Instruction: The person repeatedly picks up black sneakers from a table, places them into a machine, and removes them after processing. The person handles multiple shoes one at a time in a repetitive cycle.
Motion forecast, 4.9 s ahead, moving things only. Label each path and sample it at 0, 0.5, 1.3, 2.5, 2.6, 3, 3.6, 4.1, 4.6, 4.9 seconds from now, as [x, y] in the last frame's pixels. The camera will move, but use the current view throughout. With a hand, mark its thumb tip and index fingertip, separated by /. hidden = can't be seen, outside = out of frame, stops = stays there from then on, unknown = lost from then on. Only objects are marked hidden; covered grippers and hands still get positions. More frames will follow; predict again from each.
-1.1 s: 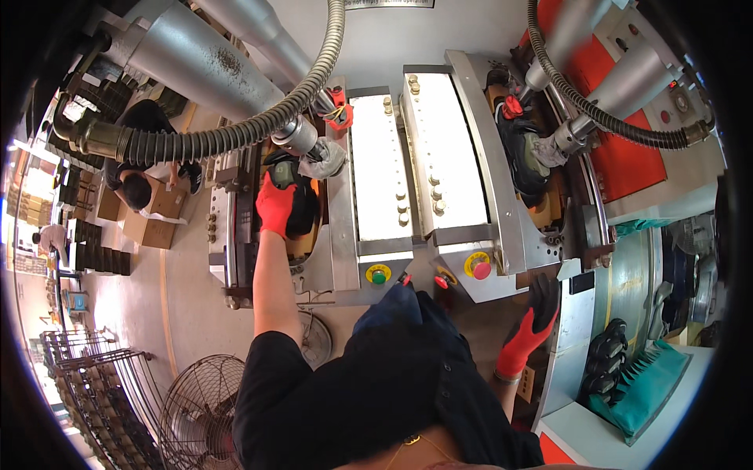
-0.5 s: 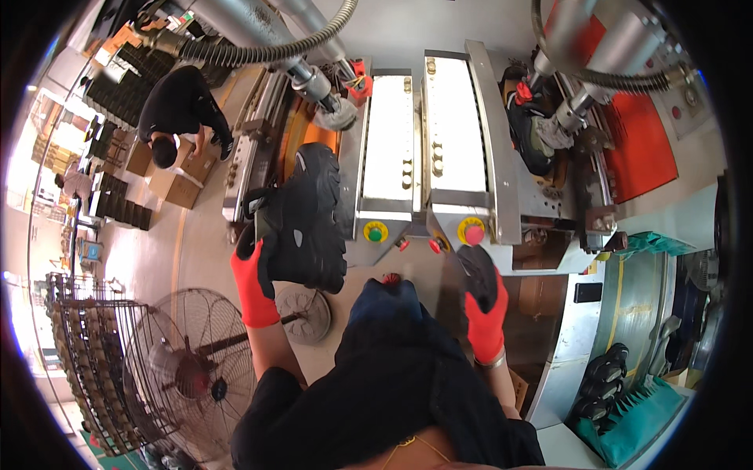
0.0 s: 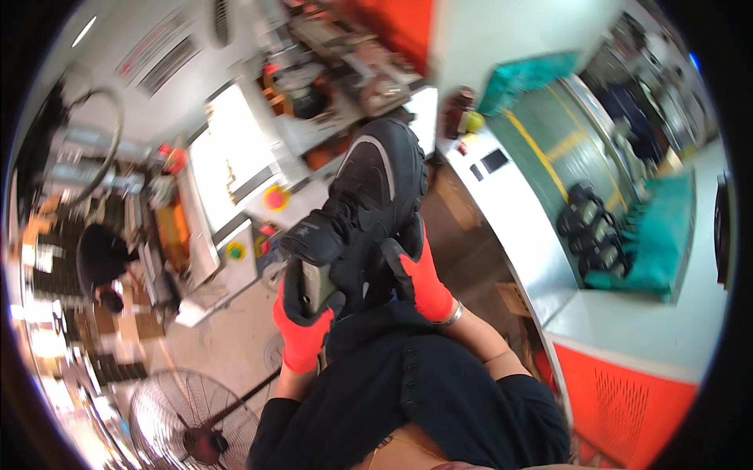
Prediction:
black sneaker on a green last: [359, 211] [530, 234] [542, 186] [553, 152] [553, 151] [548, 155] [549, 164] stops
left hand: [334, 298]/[292, 259] [520, 229]/[516, 199] [536, 178]/[534, 175] [537, 167]/[535, 146] [545, 168]/[546, 149] [539, 180]/[547, 172] [494, 214]/[493, 202] [405, 237]/[402, 243] [348, 250]/[344, 245] [320, 277]/[319, 272]
right hand: [381, 244]/[395, 200] [541, 246]/[533, 231] [555, 197]/[559, 197] [545, 170]/[555, 180] [542, 185]/[554, 193] [542, 240]/[551, 247] [513, 247]/[517, 244] [509, 238]/[512, 234] [398, 160]/[392, 142] [316, 127]/[329, 102]

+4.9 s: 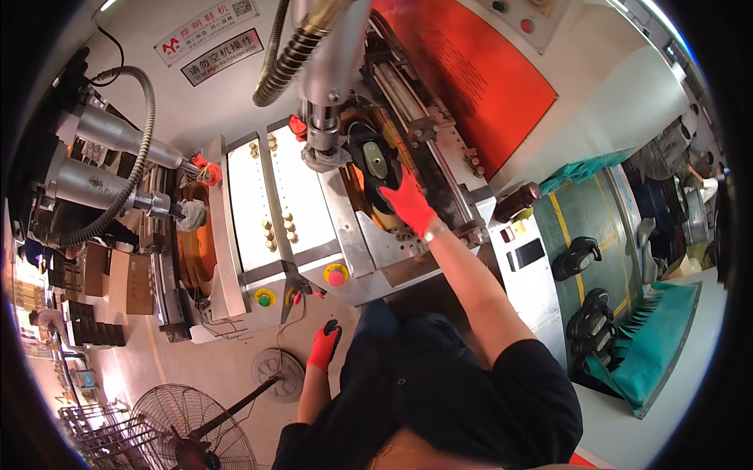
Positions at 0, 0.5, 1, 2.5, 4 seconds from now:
black sneaker on a green last: [374, 168] [378, 172] [440, 249] [591, 304] [582, 290]
left hand: [339, 328]/[337, 321] [334, 330]/[333, 316] [414, 268]/[409, 237] [581, 289]/[573, 291] [470, 329]/[456, 315]
right hand: [379, 190]/[397, 162] [381, 152]/[395, 146] [498, 269]/[486, 253] [601, 325]/[606, 323] [522, 337]/[539, 322]

